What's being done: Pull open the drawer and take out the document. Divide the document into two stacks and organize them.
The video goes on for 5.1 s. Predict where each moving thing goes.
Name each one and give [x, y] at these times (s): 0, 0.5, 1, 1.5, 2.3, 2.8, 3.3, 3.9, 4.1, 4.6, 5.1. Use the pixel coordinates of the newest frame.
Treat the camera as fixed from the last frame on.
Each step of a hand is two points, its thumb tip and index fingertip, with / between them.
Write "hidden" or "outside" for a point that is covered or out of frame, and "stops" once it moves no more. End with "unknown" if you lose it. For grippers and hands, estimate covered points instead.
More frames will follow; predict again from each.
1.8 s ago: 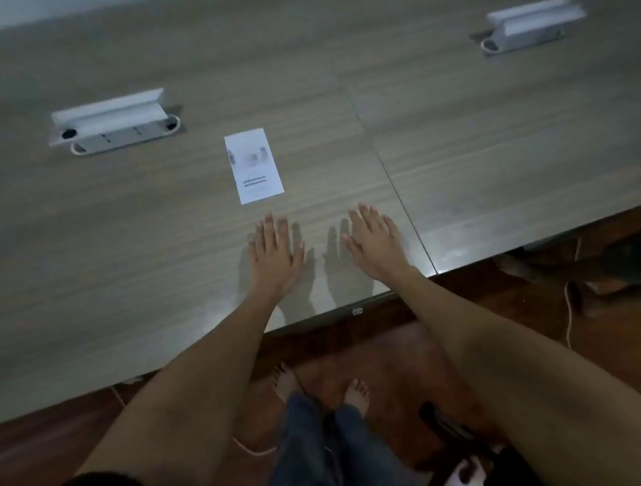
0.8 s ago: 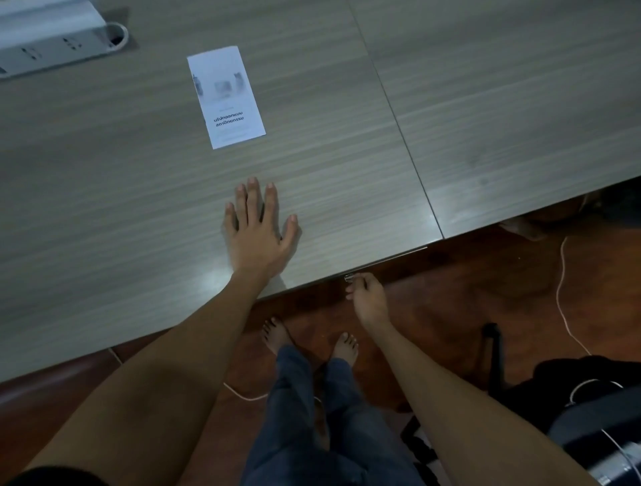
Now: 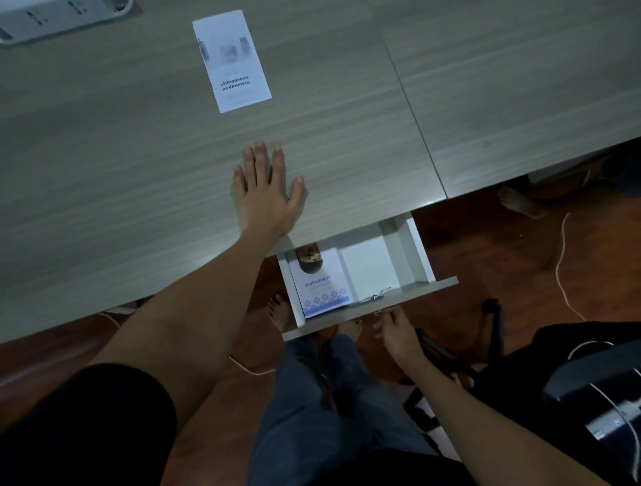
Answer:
thick stack of brochures: [320, 279] [320, 279] [320, 279] [328, 276] [332, 282] [340, 283] [345, 306] [263, 193] [221, 135] [185, 43] [178, 49]
left hand: [297, 179]/[273, 150] [295, 197]/[273, 168] [323, 264]/[319, 254] [324, 268]/[291, 261] [323, 273]/[296, 264] [315, 257]/[310, 267] [314, 276]/[323, 284] [209, 139]/[233, 150] [151, 89]/[215, 93] [141, 18]/[182, 31] [152, 21]/[184, 36]
right hand: [385, 313]/[378, 312] [419, 278]/[428, 269] [359, 256]/[365, 247] [329, 267]/[340, 276] [332, 272]/[331, 272] [337, 274]/[342, 275] [350, 305]/[344, 303] [264, 189]/[270, 146] [227, 130]/[246, 89] [191, 32]/[217, 26] [223, 27]/[240, 12]

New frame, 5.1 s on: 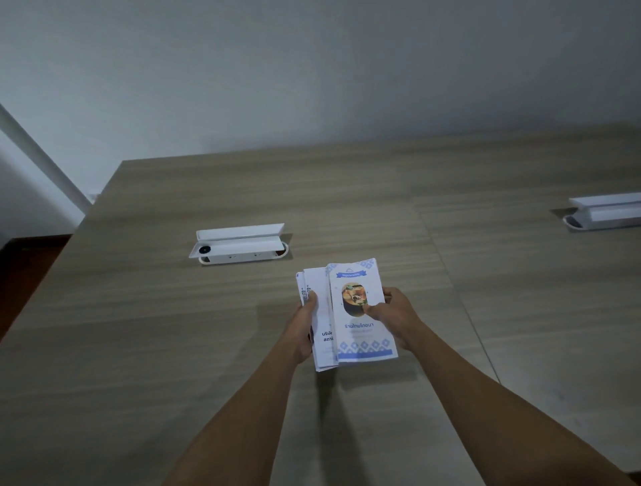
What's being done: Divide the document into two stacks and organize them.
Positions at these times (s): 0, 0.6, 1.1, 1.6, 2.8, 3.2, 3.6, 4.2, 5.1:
thick stack of brochures: [330, 317] [325, 316] [291, 299] [280, 311] [292, 314] [303, 315] [311, 311] stops
thin bundle of blue food brochures: [362, 311] [349, 307] [347, 274] [340, 282] [341, 291] [346, 281] stops
left hand: [317, 294]/[330, 298] [323, 295]/[328, 295] [279, 280]/[286, 284] [269, 291]/[278, 297] [280, 296]/[289, 302] [293, 294]/[300, 299] [284, 289]/[311, 296] [291, 287]/[311, 291] [298, 291]/[307, 294]
right hand: [364, 309]/[373, 296] [350, 308]/[360, 295] [357, 283]/[361, 270] [351, 292]/[351, 284] [353, 299]/[363, 291] [331, 285]/[326, 295] [326, 300]/[322, 293] [325, 295]/[326, 287] [328, 293]/[333, 284]

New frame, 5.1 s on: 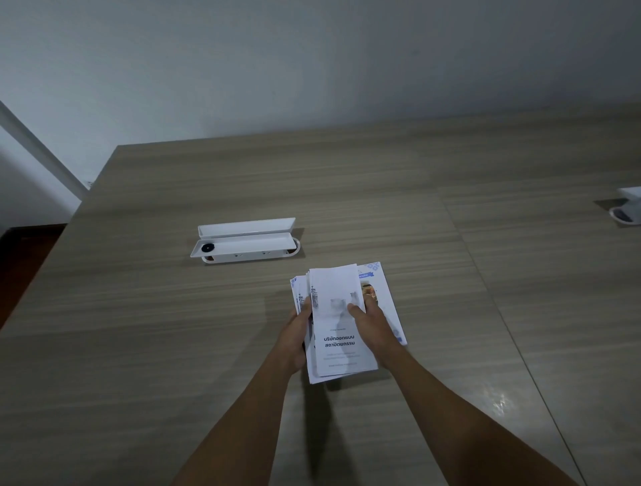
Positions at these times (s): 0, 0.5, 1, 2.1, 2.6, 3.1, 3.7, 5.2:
thick stack of brochures: [327, 326] [316, 327] [296, 315] [313, 317] [316, 319] [319, 313] [309, 317] [301, 313]
thin bundle of white brochures: [343, 321] [346, 317] [371, 286] [370, 295] [370, 298] [373, 294] stops
thin bundle of white brochures: hidden hidden hidden hidden hidden hidden [341, 313] [360, 296]
left hand: [314, 299]/[324, 300] [310, 301]/[321, 304] [278, 292]/[290, 298] [298, 293]/[311, 298] [301, 294]/[313, 299] [304, 288]/[317, 294] [306, 292]/[320, 293] [283, 286]/[296, 297]
right hand: [350, 303]/[354, 291] [353, 302]/[357, 288] [379, 282]/[376, 283] [372, 291]/[388, 297] [386, 297]/[388, 311] [357, 277]/[356, 296] [345, 295]/[345, 295] [369, 279]/[374, 279]

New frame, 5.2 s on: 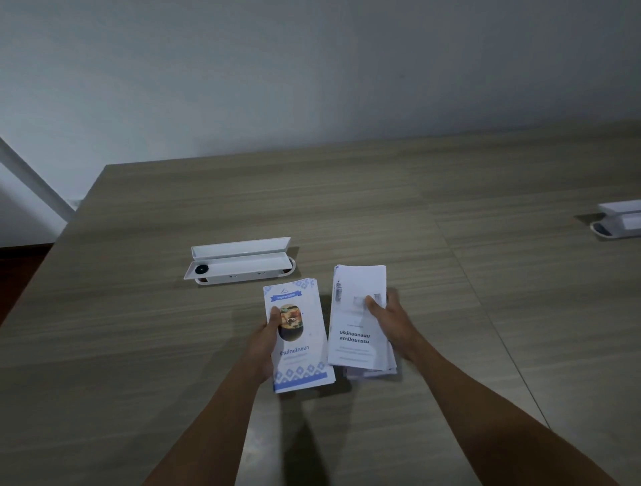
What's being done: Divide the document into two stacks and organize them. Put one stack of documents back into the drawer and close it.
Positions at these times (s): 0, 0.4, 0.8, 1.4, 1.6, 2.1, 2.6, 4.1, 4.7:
thick stack of brochures: [298, 335] [279, 342] [288, 344] [292, 345] [294, 346] [296, 346] [302, 346] [409, 444] outside
thin bundle of white brochures: [359, 317] [371, 314] [369, 320] [366, 325] [364, 324] [362, 329] [363, 329] [358, 318] [358, 318]
left hand: [280, 307]/[293, 317] [261, 316]/[277, 323] [271, 319]/[285, 323] [275, 318]/[289, 324] [276, 319]/[290, 324] [278, 320]/[291, 326] [285, 319]/[297, 326] [374, 408]/[384, 406] outside
right hand: [367, 299]/[372, 298] [372, 295]/[375, 293] [368, 300]/[372, 299] [367, 309]/[381, 304] [364, 306]/[377, 304] [365, 312]/[383, 307] [367, 310]/[377, 309] [438, 417]/[426, 413] outside

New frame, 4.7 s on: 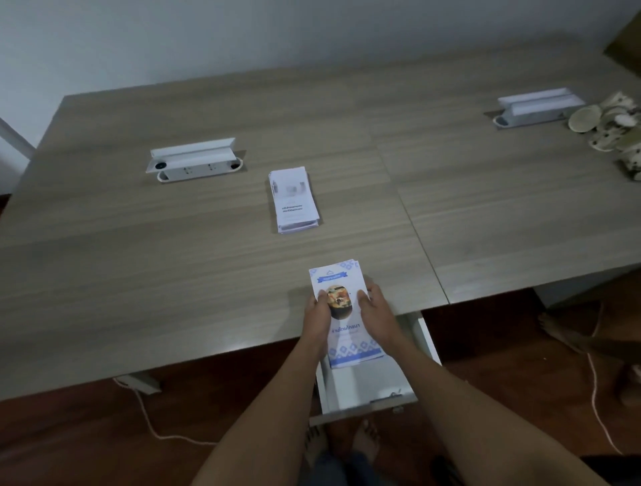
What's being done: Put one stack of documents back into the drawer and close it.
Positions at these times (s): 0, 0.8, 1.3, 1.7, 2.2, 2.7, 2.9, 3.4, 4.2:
thick stack of brochures: [346, 314] [379, 306] [388, 339] [396, 384] [399, 431] [368, 389] [363, 377] [353, 369] [344, 368]
left hand: [324, 292]/[333, 292] [356, 400]/[351, 393] [357, 437]/[362, 425] [363, 444]/[364, 437] [341, 371]/[346, 386] [335, 356]/[337, 369] [328, 353]/[331, 366] [318, 377]/[314, 352] [318, 376]/[314, 353]
right hand: [361, 291]/[357, 286] [378, 282]/[375, 278] [381, 304]/[378, 302] [381, 333]/[378, 330] [380, 360]/[378, 359] [369, 349]/[371, 353] [365, 344]/[367, 347] [358, 346]/[361, 349] [341, 363]/[361, 338]

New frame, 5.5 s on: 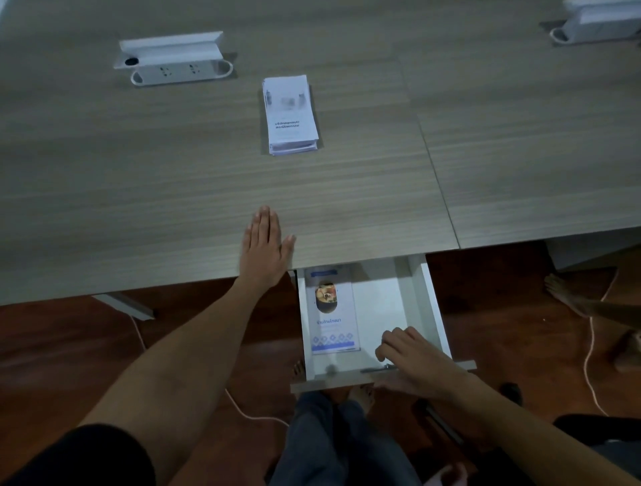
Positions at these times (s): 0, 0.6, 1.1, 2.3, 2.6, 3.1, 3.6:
white desk drawer: [373, 323] [369, 306] [363, 287] [346, 284] [346, 284] hidden hidden
left hand: [289, 239]/[269, 220] [290, 236]/[269, 214] [288, 237]/[269, 213] [264, 219]/[244, 197] [191, 174]/[172, 152] [133, 166]/[120, 146] [178, 223]/[159, 198]
right hand: [375, 379]/[383, 360] [368, 349]/[374, 331] [359, 302]/[362, 252] [333, 204]/[346, 170] [253, 166]/[274, 131] [174, 165]/[197, 131] [202, 213]/[221, 185]

